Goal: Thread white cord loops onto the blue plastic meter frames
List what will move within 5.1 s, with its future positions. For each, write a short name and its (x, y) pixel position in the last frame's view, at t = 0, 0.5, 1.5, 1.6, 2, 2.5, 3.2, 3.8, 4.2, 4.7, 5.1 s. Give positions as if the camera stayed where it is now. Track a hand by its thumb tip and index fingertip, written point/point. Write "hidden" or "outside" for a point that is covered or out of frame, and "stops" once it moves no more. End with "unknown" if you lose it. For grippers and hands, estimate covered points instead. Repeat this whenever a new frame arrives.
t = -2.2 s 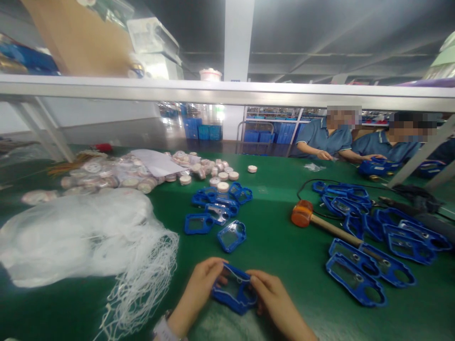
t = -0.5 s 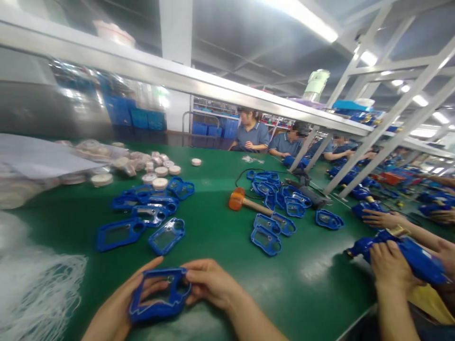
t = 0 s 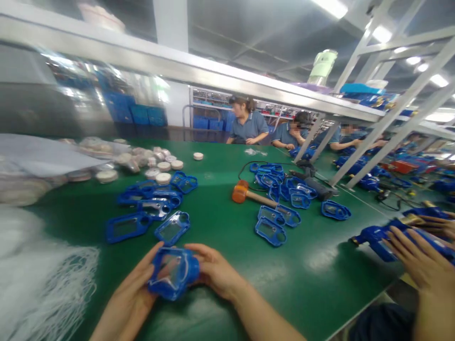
blue plastic meter frame: (173, 272) (168, 261) (170, 259) (171, 258) (170, 255) (171, 254) (167, 254) (164, 256) (167, 256) (171, 254) (172, 255)
left hand: (161, 267)/(159, 243) (152, 258)/(152, 244) (169, 275)/(176, 264) (168, 275)/(174, 273) (161, 271)/(157, 242) (157, 261)/(159, 245) (163, 264)/(151, 242) (170, 268)/(141, 247) (173, 270)/(144, 247) (160, 265)/(153, 243) (161, 266)/(154, 243)
right hand: (191, 265)/(187, 247) (193, 252)/(191, 240) (189, 259)/(191, 239) (188, 260)/(190, 239) (192, 255)/(195, 235) (194, 254)/(196, 235) (191, 257)/(194, 237) (186, 261)/(190, 241) (181, 268)/(193, 240) (191, 258)/(195, 238) (192, 257)/(197, 238)

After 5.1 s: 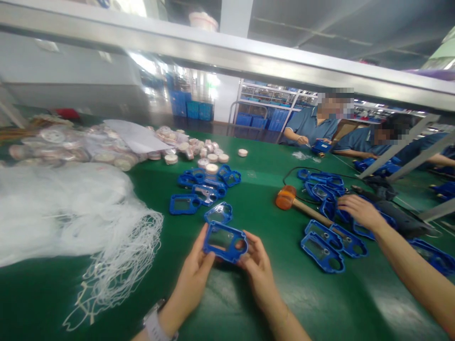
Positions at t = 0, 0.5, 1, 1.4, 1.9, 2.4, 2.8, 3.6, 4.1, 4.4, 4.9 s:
blue plastic meter frame: (225, 242) (226, 243) (226, 246) (227, 250) (230, 253) (228, 256) (238, 244) (289, 225) stops
blue plastic meter frame: (218, 213) (218, 213) (218, 213) (218, 213) (218, 213) (218, 213) (218, 213) (226, 253) (227, 261) stops
white cord loop: hidden hidden hidden hidden hidden hidden hidden hidden hidden (89, 305) (174, 281)
left hand: (213, 249)/(205, 225) (214, 250)/(206, 227) (214, 250)/(208, 226) (213, 252)/(209, 227) (211, 251)/(213, 230) (213, 256)/(216, 234) (207, 243)/(207, 227) (212, 245)/(220, 232) (54, 265)/(57, 257) (81, 310)/(70, 323) (172, 263)/(169, 275)
right hand: (241, 250)/(244, 234) (241, 252)/(243, 237) (245, 250)/(241, 241) (246, 250)/(240, 249) (247, 254)/(243, 255) (249, 253)/(240, 244) (253, 259)/(238, 235) (247, 254)/(246, 234) (245, 256)/(241, 243) (245, 256)/(241, 243) (243, 263)/(238, 247)

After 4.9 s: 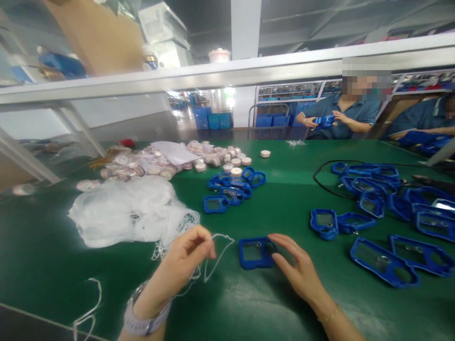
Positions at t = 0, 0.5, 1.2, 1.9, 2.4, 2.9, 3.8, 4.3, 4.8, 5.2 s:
white cord loop: (216, 254) (254, 284) (245, 293) (249, 284) (259, 266) (259, 254) (254, 252) (253, 252) (253, 251) (252, 256)
left hand: (214, 240)/(212, 250) (245, 264)/(245, 269) (225, 275)/(231, 259) (237, 283)/(236, 295) (248, 259)/(248, 265) (244, 245)/(244, 249) (242, 239)/(242, 235) (241, 238)/(243, 233) (239, 237)/(237, 242) (242, 237)/(244, 241)
right hand: (273, 252)/(268, 239) (267, 287)/(272, 296) (267, 292)/(274, 305) (266, 307)/(258, 293) (277, 255)/(270, 259) (276, 244)/(277, 248) (266, 239)/(262, 239) (268, 243)/(263, 243) (269, 244)/(264, 245) (267, 247)/(263, 250)

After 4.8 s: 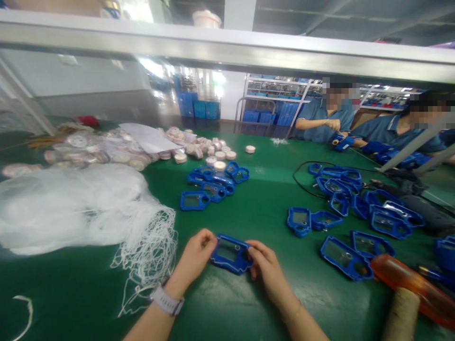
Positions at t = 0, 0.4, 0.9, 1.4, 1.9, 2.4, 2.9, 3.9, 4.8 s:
blue plastic meter frame: (232, 254) (230, 260) (229, 264) (231, 252) (228, 255) (232, 246) (234, 240) stops
white cord loop: (232, 254) (230, 260) (229, 264) (231, 252) (228, 255) (232, 246) (234, 240) stops
left hand: (217, 239)/(215, 244) (221, 239)/(223, 243) (228, 246)/(223, 252) (219, 234)/(226, 240) (216, 234)/(223, 243) (218, 235)/(223, 230) (215, 231)/(220, 224) (216, 236)/(222, 223) (220, 241)/(224, 227)
right hand: (248, 246)/(243, 246) (246, 249)/(242, 252) (243, 250)/(239, 255) (251, 247)/(245, 244) (247, 252)/(241, 244) (252, 249)/(247, 237) stops

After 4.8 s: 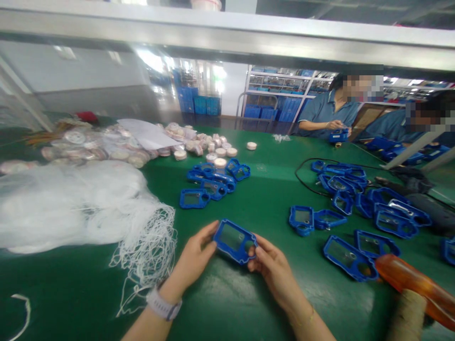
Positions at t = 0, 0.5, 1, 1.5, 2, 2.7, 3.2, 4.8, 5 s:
blue plastic meter frame: (235, 242) (239, 239) (242, 233) (239, 239) (238, 238) (237, 236) (238, 238) (291, 221) (311, 217)
right hand: (257, 247)/(251, 235) (259, 244)/(254, 235) (264, 243)/(258, 234) (261, 246)/(255, 235) (260, 247)/(254, 234) (254, 252)/(253, 234) (245, 258)/(253, 238) (291, 234)/(286, 222) (300, 224)/(298, 214)

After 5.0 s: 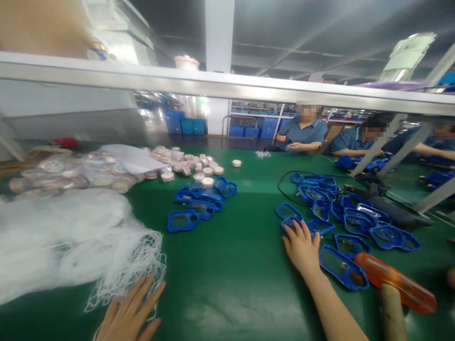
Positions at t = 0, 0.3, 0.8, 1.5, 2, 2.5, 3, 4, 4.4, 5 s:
blue plastic meter frame: (293, 227) (301, 232) stops
blue plastic meter frame: (200, 209) (200, 209) (206, 226) (230, 276) (236, 286) (240, 278) stops
white cord loop: hidden hidden hidden hidden (158, 245) (181, 219) (230, 336) (245, 280) (247, 273) (243, 326)
left hand: (153, 312)/(163, 283) (162, 293)/(170, 266) (165, 274)/(169, 253) (111, 299)/(116, 284) (168, 219)/(166, 217) (179, 204)/(179, 204) (242, 303)/(243, 313) (244, 303)/(245, 316) (248, 302)/(253, 316) (240, 300)/(244, 313)
right hand: (285, 235)/(282, 225) (219, 226)/(217, 212) (219, 214)/(214, 210) (244, 257)/(235, 249) (246, 267)/(240, 255) (250, 263)/(245, 251) (252, 278)/(236, 283) (246, 283)/(241, 281) (248, 279)/(240, 271) (240, 294)/(230, 282)

